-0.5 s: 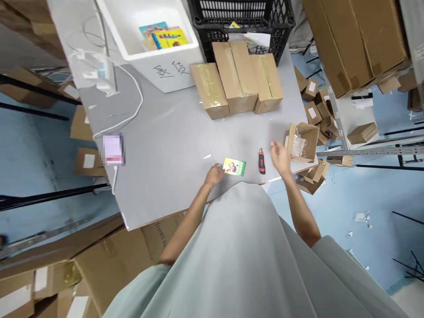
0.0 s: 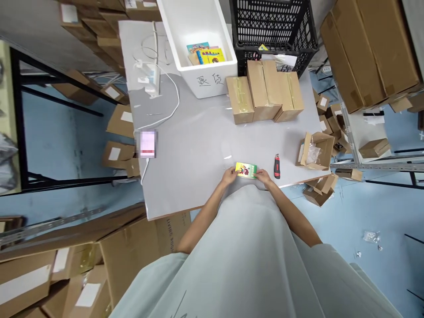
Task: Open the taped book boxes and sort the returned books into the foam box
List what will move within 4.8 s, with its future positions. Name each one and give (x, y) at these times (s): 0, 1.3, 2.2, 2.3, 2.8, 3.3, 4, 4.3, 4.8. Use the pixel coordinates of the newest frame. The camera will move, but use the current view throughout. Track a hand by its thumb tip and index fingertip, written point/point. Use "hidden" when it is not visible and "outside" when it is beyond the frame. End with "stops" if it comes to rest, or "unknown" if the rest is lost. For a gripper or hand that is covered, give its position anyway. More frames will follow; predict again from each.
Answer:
green and yellow book: (246, 170) (246, 163) (251, 162) (250, 162) (246, 170) (239, 175) (236, 173) (240, 169) (241, 168)
left hand: (242, 171)/(240, 171) (235, 167)/(238, 172) (238, 167)/(237, 162) (237, 168)/(236, 164) (236, 174)/(234, 168) (241, 181)/(239, 168) (233, 178)/(236, 175) (227, 174)/(228, 175) (229, 173)/(230, 174)

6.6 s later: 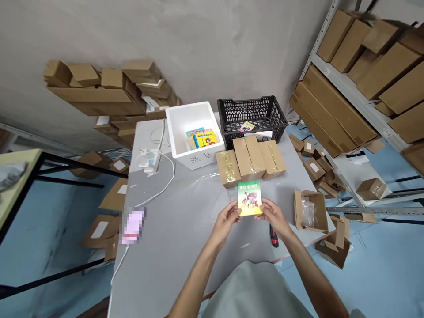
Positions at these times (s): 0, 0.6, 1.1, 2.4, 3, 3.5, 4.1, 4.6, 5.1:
long taped cardboard box: (272, 159) (272, 159) (272, 159) (272, 159) (272, 159) (272, 159) (273, 158) (280, 170) (252, 225)
left hand: (241, 209)/(241, 201) (238, 165)/(235, 157) (283, 226)/(279, 219) (345, 248)/(338, 241) (259, 252)/(254, 249) (233, 243)/(234, 236) (261, 210)/(259, 207) (266, 203)/(264, 197) (230, 219)/(224, 211)
right hand: (260, 206)/(256, 200) (256, 163)/(256, 160) (323, 220)/(319, 215) unknown

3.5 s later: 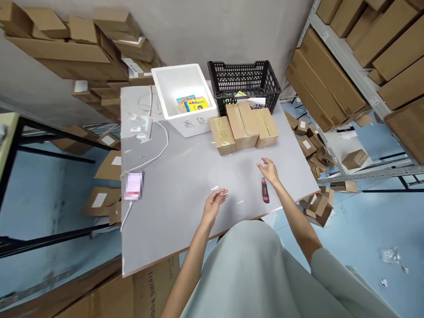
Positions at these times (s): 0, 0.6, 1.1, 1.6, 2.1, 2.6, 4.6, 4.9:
long taped cardboard box: (266, 127) (264, 126) (269, 137) (243, 181) (213, 196) stops
large taped cardboard box: (242, 125) (242, 125) (242, 125) (242, 125) (242, 125) (241, 123) (264, 123) (264, 123)
small yellow-taped cardboard box: (222, 135) (222, 135) (222, 135) (222, 135) (222, 135) (221, 134) (245, 132) (245, 132)
left hand: (225, 190)/(226, 190) (250, 166)/(249, 166) (255, 162)/(254, 159) (223, 175)/(217, 170) (195, 204)/(188, 201) (219, 147)/(215, 142) (195, 210)/(192, 205) (200, 216)/(193, 208)
right hand: (256, 164)/(260, 159) (256, 141)/(273, 132) (263, 150)/(277, 142) (251, 206)/(255, 182) (234, 210)/(225, 189) (250, 134)/(259, 129) (234, 211)/(236, 187) (232, 202)/(235, 186)

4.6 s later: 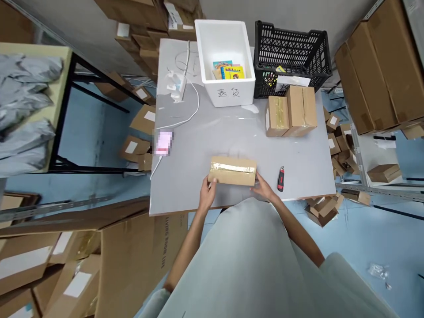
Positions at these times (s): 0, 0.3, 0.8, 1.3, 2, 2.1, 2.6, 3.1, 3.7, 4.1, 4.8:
long taped cardboard box: (233, 171) (235, 172) (234, 165) (234, 158) (239, 174) (239, 175) (241, 172) (241, 174) (241, 172) (241, 170) (242, 163)
left hand: (215, 179)/(212, 174) (218, 186)/(213, 177) (218, 171)/(215, 165) (217, 170)/(216, 165) (218, 176)/(216, 174) (219, 174)/(218, 174) (220, 171)/(220, 170) (228, 192)/(220, 178) (219, 171)/(220, 168) (224, 176)/(221, 167) (224, 175)/(220, 164)
right hand: (249, 190)/(254, 168) (250, 182)/(254, 167) (252, 163)/(254, 159) unknown

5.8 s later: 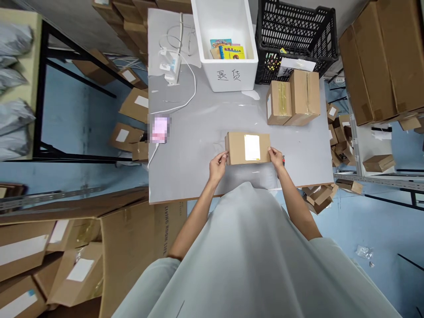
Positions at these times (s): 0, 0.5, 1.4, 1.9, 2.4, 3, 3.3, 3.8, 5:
long taped cardboard box: (248, 148) (258, 145) (246, 145) (250, 139) (261, 142) (235, 155) (236, 155) (242, 155) (244, 151)
left hand: (226, 154)/(227, 151) (245, 156)/(245, 151) (235, 156)/(231, 147) (226, 151)/(230, 152) (243, 153)/(242, 151) (215, 169)/(215, 166) (213, 164)/(216, 164) (222, 157)/(222, 160) (235, 163)/(231, 156)
right hand: (268, 147)/(265, 148) (276, 151)/(276, 146) (257, 158)/(256, 149) (264, 150)/(265, 143) (283, 153)/(283, 148) (257, 160)/(254, 160) (255, 163)/(256, 159) (264, 161)/(264, 158) (277, 171)/(285, 167)

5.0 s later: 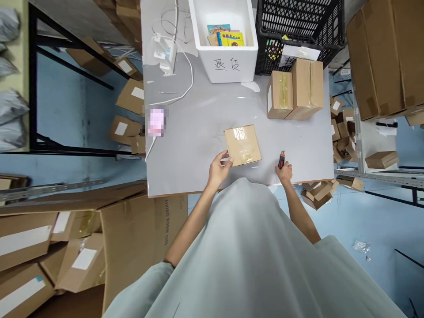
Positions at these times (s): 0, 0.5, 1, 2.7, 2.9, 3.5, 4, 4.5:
red and black utility knife: (282, 161) (274, 161) (269, 147) (247, 168) (239, 168) (223, 168) (224, 167) (220, 168)
long taped cardboard box: (242, 146) (243, 146) (240, 147) hidden hidden (236, 164) (233, 164) (231, 164)
left hand: (233, 158)/(229, 151) (244, 167)/(228, 145) (232, 158)/(229, 144) unknown
right hand: (277, 166)/(284, 163) (271, 165)/(272, 163) (263, 147)/(259, 146) (244, 170)/(240, 164) (239, 170)/(236, 164) (223, 171)/(226, 168) (223, 169)/(230, 167) (222, 171)/(230, 168)

